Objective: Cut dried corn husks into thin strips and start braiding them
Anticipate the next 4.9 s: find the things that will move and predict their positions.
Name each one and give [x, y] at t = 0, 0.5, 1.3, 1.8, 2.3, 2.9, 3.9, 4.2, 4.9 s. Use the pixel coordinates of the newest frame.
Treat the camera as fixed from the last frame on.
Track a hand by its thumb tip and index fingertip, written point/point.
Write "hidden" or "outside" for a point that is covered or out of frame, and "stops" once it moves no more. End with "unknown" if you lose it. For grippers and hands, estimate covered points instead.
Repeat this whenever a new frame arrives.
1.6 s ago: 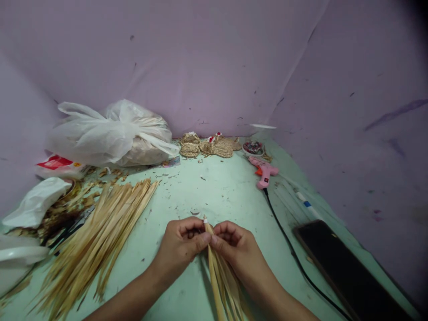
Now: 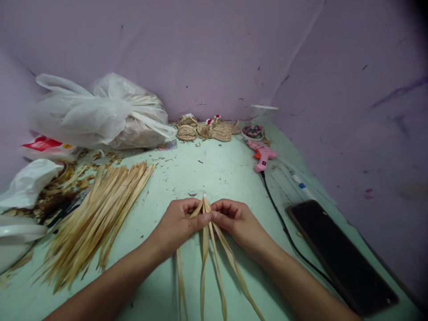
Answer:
left hand: [215, 218]/[213, 214] [213, 221]/[209, 221] [211, 222]/[199, 226] [210, 220]/[201, 222] [210, 218]/[207, 231] [209, 222]/[204, 235] [209, 213]/[198, 229] [209, 207]/[203, 220] [218, 214]/[209, 234]
right hand: [206, 214]/[209, 217] [207, 213]/[206, 210] [209, 211]/[211, 215] [209, 210]/[212, 215] [211, 206]/[213, 212] [208, 211]/[210, 213] [213, 216]/[210, 221] [211, 240]/[198, 227] [213, 212]/[207, 212]

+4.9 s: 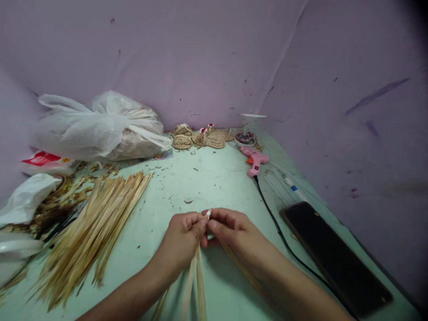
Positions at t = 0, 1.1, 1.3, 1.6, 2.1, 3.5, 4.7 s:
tied bunch of corn husk strips: [205, 228] [209, 230] [209, 231] [213, 233] [209, 231] [210, 237] [209, 218]
left hand: [212, 220]/[204, 241] [209, 252]/[214, 245] [215, 263]/[218, 267] [209, 218]/[207, 215] [208, 225]/[201, 237] [210, 222]/[204, 237] [210, 218]/[204, 233]
right hand: [207, 218]/[202, 219] [206, 219]/[204, 226] [208, 214]/[208, 222] [206, 215]/[207, 224] [205, 224]/[207, 211] [211, 212]/[211, 219] [209, 219]/[211, 235]

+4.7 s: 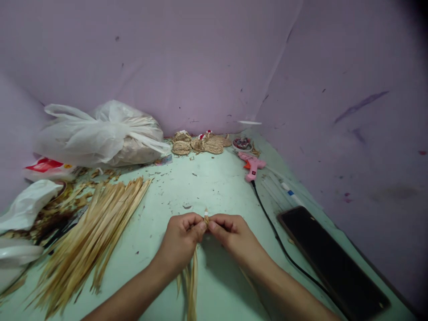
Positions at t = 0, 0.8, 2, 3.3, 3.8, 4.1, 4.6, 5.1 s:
tied bunch of corn husk strips: [206, 223] [209, 223] [203, 228] [211, 237] [206, 226] [207, 224] [211, 224] [206, 229]
left hand: [208, 223]/[201, 238] [205, 241]/[210, 245] [198, 224]/[199, 239] [211, 230]/[200, 250] [209, 225]/[202, 242] [202, 220]/[203, 233] [201, 225]/[203, 230] [205, 233]/[205, 245]
right hand: [206, 224]/[208, 239] [206, 217]/[205, 223] [206, 226]/[204, 235] [209, 215]/[212, 231] [201, 226]/[204, 243] [206, 218]/[207, 231] [204, 219]/[211, 232] [204, 233]/[207, 217]

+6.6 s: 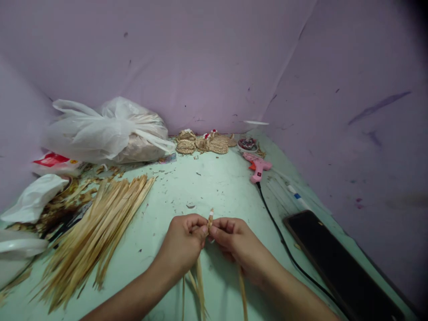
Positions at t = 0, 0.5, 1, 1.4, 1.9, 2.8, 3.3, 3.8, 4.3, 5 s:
tied bunch of corn husk strips: [209, 227] [211, 220] [217, 226] [209, 230] [207, 228] [213, 241] [214, 240] [212, 230] [210, 227] [214, 225]
left hand: [209, 229]/[211, 230] [205, 229]/[208, 243] [211, 241]/[217, 244] [214, 235]/[211, 244] [202, 230]/[202, 244] [212, 238]/[210, 250] [213, 234]/[215, 251] [214, 231]/[214, 240] [211, 225]/[214, 214] [216, 247]/[220, 252]
right hand: [203, 227]/[209, 240] [209, 221]/[209, 232] [211, 221]/[215, 232] [206, 235]/[208, 227] [215, 234]/[211, 247] [211, 216]/[216, 234] [219, 204]/[211, 223] [203, 235]/[203, 240] [207, 227]/[210, 239] [211, 222]/[211, 229]

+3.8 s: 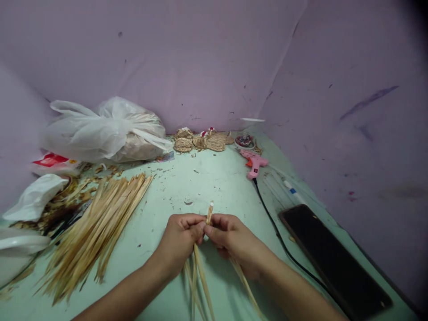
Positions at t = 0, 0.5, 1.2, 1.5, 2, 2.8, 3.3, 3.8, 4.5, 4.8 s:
left hand: [209, 225]/[209, 234] [207, 219]/[210, 209] [211, 240]/[215, 245] [208, 228]/[207, 235] [198, 227]/[198, 238] [203, 224]/[197, 236] [204, 224]/[202, 236] [205, 266]/[216, 256] [202, 236]/[202, 244] [200, 232]/[196, 241]
right hand: [199, 229]/[199, 234] [203, 222]/[206, 233] [206, 217]/[207, 224] [199, 223]/[203, 236] [208, 225]/[207, 234] [208, 217]/[206, 220] [205, 224]/[207, 235] [207, 219]/[208, 229] [204, 227]/[204, 238] [210, 225]/[206, 234]

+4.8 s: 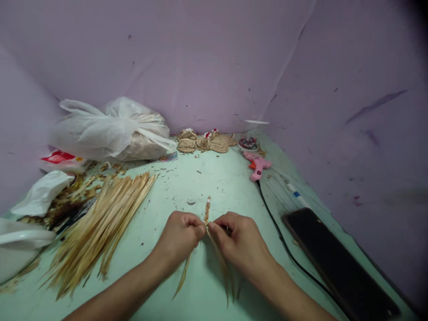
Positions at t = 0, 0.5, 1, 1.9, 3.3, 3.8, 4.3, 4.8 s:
left hand: [203, 231]/[199, 241] [203, 226]/[204, 231] [206, 231]/[205, 241] [204, 229]/[204, 241] [209, 222]/[206, 239] [207, 228]/[207, 237] [206, 229]/[197, 234] [201, 223]/[198, 230]
right hand: [213, 225]/[209, 234] [210, 255]/[197, 248] [217, 204]/[215, 211] [200, 235]/[209, 244] [202, 223]/[207, 239] [203, 222]/[203, 235] [205, 223]/[197, 226] [201, 253]/[192, 246]

